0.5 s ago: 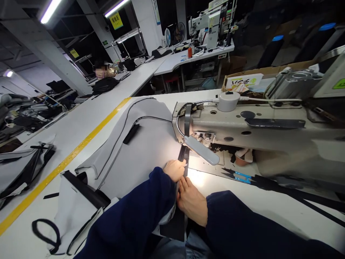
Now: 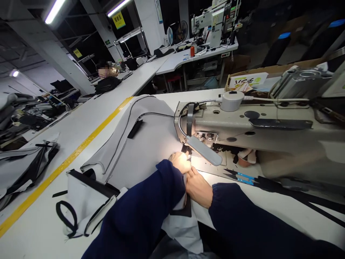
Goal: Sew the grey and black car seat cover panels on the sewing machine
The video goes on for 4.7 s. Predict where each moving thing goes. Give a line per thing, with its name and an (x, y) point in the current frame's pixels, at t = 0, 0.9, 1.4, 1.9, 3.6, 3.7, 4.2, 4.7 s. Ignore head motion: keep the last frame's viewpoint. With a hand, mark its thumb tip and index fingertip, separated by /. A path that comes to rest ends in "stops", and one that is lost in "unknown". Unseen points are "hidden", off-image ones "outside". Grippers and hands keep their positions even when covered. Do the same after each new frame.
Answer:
grey and black car seat cover: (143, 151) (143, 147) (146, 147) (147, 136) (146, 141) stops
left hand: (187, 162)/(187, 158) (187, 163)/(188, 162) (173, 174)/(178, 173) (174, 169)/(174, 176) (171, 205)/(187, 190) (171, 186)/(186, 175) (184, 189)/(196, 180) (180, 173)/(180, 175)
right hand: (185, 182)/(182, 178) (189, 169)/(182, 163) (179, 182)/(175, 178) (178, 182)/(175, 174) (179, 192)/(175, 189) (178, 195)/(173, 186) (179, 197)/(177, 190) (167, 201)/(171, 187)

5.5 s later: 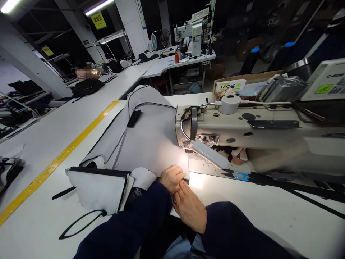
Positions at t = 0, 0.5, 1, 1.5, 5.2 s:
grey and black car seat cover: (143, 144) (143, 140) (142, 139) (143, 140) (124, 156)
left hand: (178, 179)/(181, 181) (179, 171)/(181, 170) (179, 168)/(179, 171) (178, 168)/(179, 171) (128, 200)/(142, 191)
right hand: (171, 201)/(172, 187) (172, 190)/(171, 177) (174, 189)/(172, 177) (172, 188)/(172, 176) outside/(164, 250)

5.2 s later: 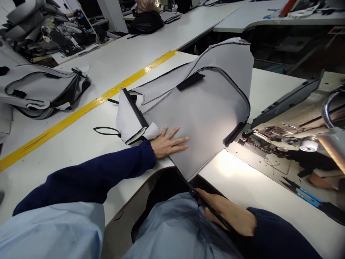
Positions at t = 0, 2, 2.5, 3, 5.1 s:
grey and black car seat cover: (186, 108) (189, 120) (187, 121) (185, 121) hidden
left hand: (171, 147)/(186, 147) (185, 162)/(201, 159) (146, 131)/(147, 113) (133, 130)/(135, 121) unknown

